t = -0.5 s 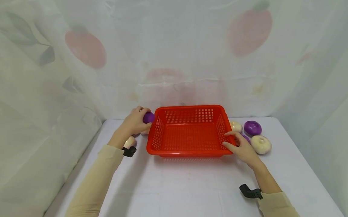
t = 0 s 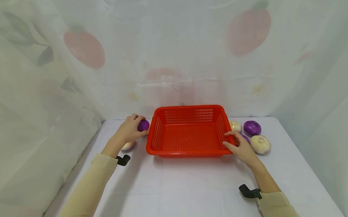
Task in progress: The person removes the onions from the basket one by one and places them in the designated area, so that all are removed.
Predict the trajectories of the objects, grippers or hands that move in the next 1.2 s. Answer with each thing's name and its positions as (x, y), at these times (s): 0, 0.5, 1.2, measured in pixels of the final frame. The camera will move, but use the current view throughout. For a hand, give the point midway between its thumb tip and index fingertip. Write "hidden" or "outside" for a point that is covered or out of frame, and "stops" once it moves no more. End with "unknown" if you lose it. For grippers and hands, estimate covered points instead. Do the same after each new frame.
purple onion: (143, 126) (143, 134) (144, 141)
left hand: (142, 126) (142, 134) (143, 142)

